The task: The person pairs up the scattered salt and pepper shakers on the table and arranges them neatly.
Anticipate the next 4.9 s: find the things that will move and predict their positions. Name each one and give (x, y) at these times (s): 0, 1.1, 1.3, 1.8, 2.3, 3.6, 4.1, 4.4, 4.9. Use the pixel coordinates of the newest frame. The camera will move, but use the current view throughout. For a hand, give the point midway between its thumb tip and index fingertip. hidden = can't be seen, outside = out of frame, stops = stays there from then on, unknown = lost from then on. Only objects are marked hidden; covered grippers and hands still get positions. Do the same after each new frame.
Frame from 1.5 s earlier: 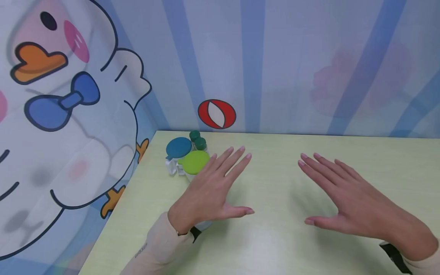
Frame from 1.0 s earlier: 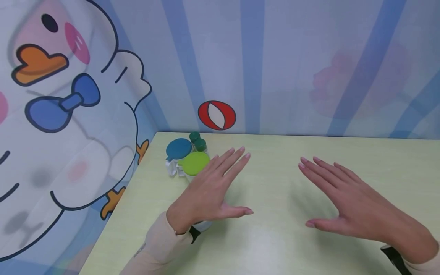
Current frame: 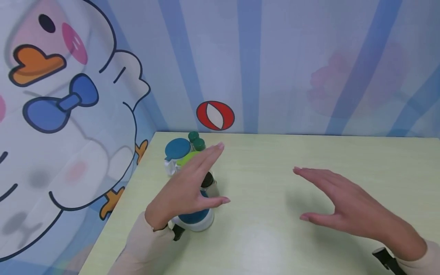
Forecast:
left hand: (225, 172) (204, 180) (201, 181) (195, 187) (197, 192) (198, 200) stops
right hand: (292, 190) (265, 181) (259, 179) (245, 178) (231, 178) (211, 175) (206, 178) stops

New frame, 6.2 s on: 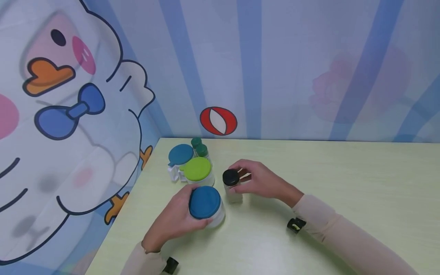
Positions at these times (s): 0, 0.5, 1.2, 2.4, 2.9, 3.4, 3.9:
white seasoning pot with blue lid: (206, 206) (217, 201) (234, 193) (260, 190) (270, 188) (282, 188) (296, 189)
square shaker with black cap: (232, 186) (253, 182) (274, 185) (308, 191) (324, 192) (342, 193) (358, 193)
left hand: (207, 196) (218, 191) (233, 185) (256, 183) (265, 182) (276, 182) (289, 184)
right hand: (227, 178) (247, 176) (268, 179) (301, 183) (314, 184) (331, 184) (346, 184)

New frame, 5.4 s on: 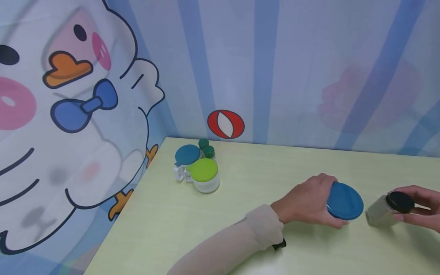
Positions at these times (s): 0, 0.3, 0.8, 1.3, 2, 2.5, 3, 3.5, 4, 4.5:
white seasoning pot with blue lid: (343, 203) (346, 203) (354, 203) (360, 201) (364, 203) (358, 205) (355, 205) (356, 205) (357, 206) (362, 209)
square shaker with black cap: (389, 209) (389, 208) (394, 208) (395, 209) (397, 211) stops
left hand: (331, 198) (334, 198) (341, 197) (345, 196) (349, 197) (349, 192) (347, 190) (343, 188) (342, 189) (347, 194)

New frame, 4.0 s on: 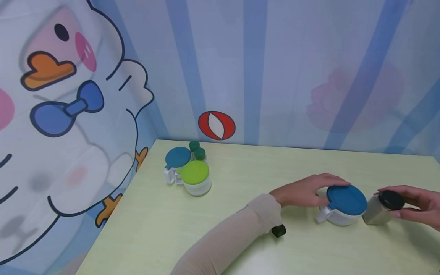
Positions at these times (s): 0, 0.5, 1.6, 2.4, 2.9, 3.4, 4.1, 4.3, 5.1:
white seasoning pot with blue lid: (345, 204) (349, 206) (353, 208) (349, 205) (349, 203) (349, 203) stops
left hand: (331, 188) (336, 192) (340, 197) (336, 192) (335, 190) stops

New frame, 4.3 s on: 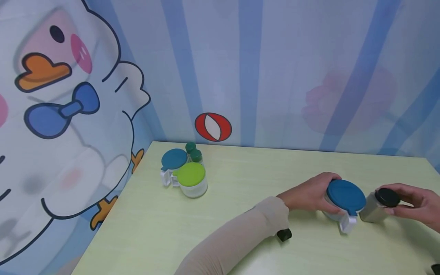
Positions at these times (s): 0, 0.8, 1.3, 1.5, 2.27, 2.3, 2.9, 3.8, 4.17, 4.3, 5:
left hand: (332, 190) (332, 190) (331, 187) (325, 185) (294, 178) (292, 178) (272, 179) (239, 172) (225, 168) (219, 167) (202, 164)
right hand: (366, 193) (365, 192) (366, 193) (364, 188) (358, 173) (357, 173) (330, 170) (292, 171) (281, 170) (278, 169) (265, 166)

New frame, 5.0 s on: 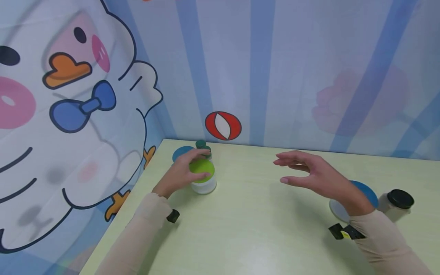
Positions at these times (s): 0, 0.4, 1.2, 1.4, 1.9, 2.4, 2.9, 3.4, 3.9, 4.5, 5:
left hand: (211, 162) (209, 164) (203, 167) (203, 168) (203, 170) (204, 169) (202, 172) stops
right hand: (274, 165) (269, 165) (251, 162) (244, 161) (229, 157) (221, 156) (211, 151) (204, 153) (204, 152) (206, 155) (207, 156)

